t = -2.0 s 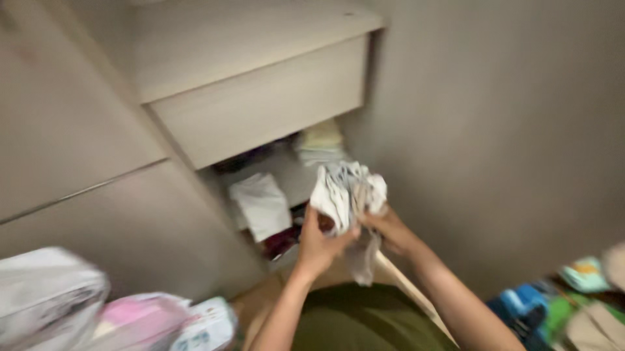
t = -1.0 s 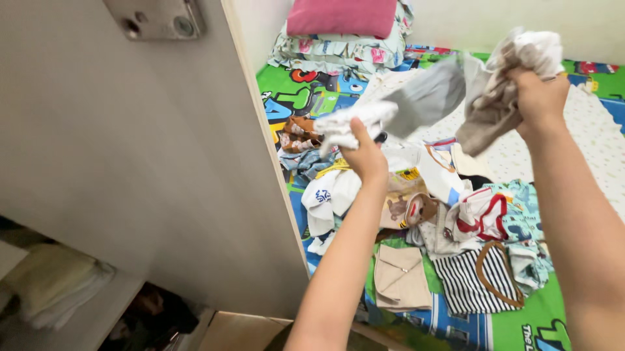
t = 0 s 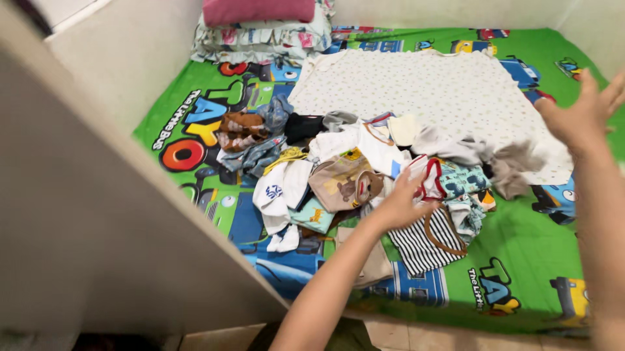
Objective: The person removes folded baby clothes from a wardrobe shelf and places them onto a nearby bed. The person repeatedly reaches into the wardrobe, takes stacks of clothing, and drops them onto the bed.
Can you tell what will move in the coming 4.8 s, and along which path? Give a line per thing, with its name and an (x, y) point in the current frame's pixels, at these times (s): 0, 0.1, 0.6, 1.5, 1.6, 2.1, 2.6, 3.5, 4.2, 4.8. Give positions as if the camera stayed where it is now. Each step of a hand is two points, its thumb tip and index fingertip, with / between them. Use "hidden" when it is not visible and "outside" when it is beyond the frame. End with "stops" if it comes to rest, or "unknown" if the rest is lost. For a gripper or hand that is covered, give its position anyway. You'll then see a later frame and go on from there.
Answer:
folded white cloth: outside outside outside outside outside (472, 254) hidden hidden hidden (547, 210)
stack of pale yellow and light blue clothes: outside outside outside outside outside outside outside (63, 345) (254, 302) (562, 141)
left hand: (437, 210)/(422, 171) (425, 262)/(420, 225) (213, 340)/(223, 326) outside outside (373, 298)/(374, 288) (288, 293)/(298, 282) outside (231, 326)/(258, 307) (468, 131)/(452, 99)
right hand: (541, 108)/(585, 78) (517, 109)/(555, 79) (224, 286)/(223, 261) outside outside/(200, 330) (490, 244)/(477, 229) (465, 222)/(459, 205) (67, 329)/(40, 317) (271, 315)/(257, 299) (606, 162)/(594, 144)

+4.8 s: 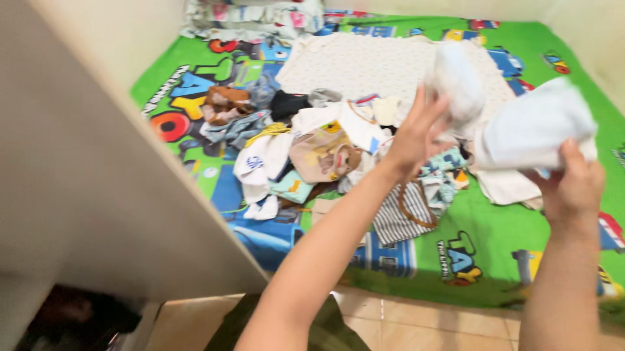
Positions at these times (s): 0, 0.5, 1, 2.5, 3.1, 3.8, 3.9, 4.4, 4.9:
stack of pale yellow and light blue clothes: (532, 127) (531, 160) stops
stack of blue striped, white and dark clothes: hidden hidden hidden (5, 338) (247, 281) (428, 31) (436, 42) (403, 99) (405, 96)
tan bear-print shirt: (324, 154) (324, 154) (324, 154) (324, 154) (324, 154) (324, 154) (324, 154) (324, 154) (353, 151)
left hand: (441, 112)/(429, 82) (388, 162)/(376, 129) (218, 263)/(236, 265) outside/(46, 337) outside/(239, 299) outside outside (354, 0)/outside (377, 142)/(381, 126)
right hand: (568, 147)/(560, 131) (549, 165)/(560, 150) (260, 268)/(248, 256) outside/(32, 337) (303, 330)/(288, 337) (481, 23)/(493, 22) (486, 27)/(498, 25) (443, 7)/outside (388, 170)/(368, 157)

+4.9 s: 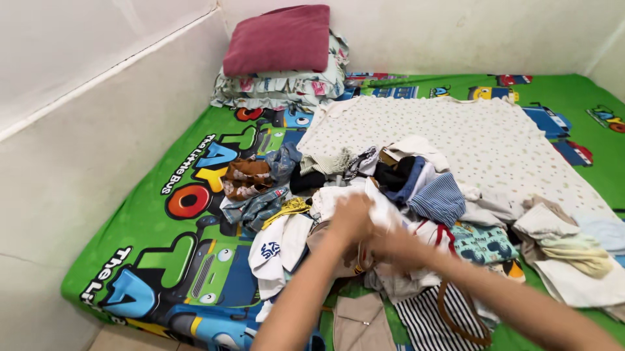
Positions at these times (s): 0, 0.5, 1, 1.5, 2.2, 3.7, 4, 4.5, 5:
stack of black and grey clothes: hidden hidden hidden hidden hidden outside outside (267, 195) (217, 191)
tan bear-print shirt: (337, 246) (326, 209) (187, 230) hidden hidden hidden hidden hidden hidden
white garment with red trim: (430, 239) (422, 221) (467, 213) stops
left hand: (371, 220)/(374, 201) (326, 228)/(336, 207) (302, 228)/(292, 208) (344, 335)/(341, 306) outside outside outside (250, 208)/(221, 177) outside/(321, 321)
right hand: (386, 251)/(362, 237) (391, 210)/(374, 192) (385, 186)/(383, 164) (252, 279)/(244, 260) outside outside outside (362, 176)/(349, 157) (364, 214)/(322, 153)

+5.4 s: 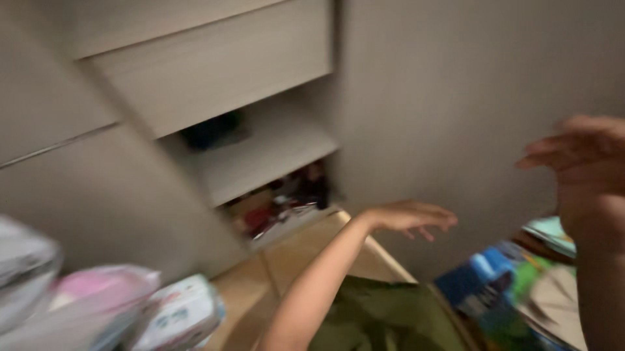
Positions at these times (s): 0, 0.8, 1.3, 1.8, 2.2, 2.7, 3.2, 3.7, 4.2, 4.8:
stack of navy, olive and grey pants: (213, 131) (252, 156) (271, 168) (473, 290) outside outside hidden hidden hidden hidden
left hand: (446, 221)/(451, 216) (253, 199)/(258, 194) (267, 196)/(271, 203) (435, 265)/(425, 277) outside outside (451, 228)/(446, 204) (314, 239)/(298, 229) (292, 245)/(276, 231) (305, 239)/(277, 227)
right hand: (587, 180)/(571, 138) (233, 163)/(224, 147) (286, 190)/(280, 175) (489, 293)/(470, 260) outside outside (558, 147)/(544, 134) (352, 201)/(359, 175) (323, 220)/(318, 199) (320, 220)/(306, 209)

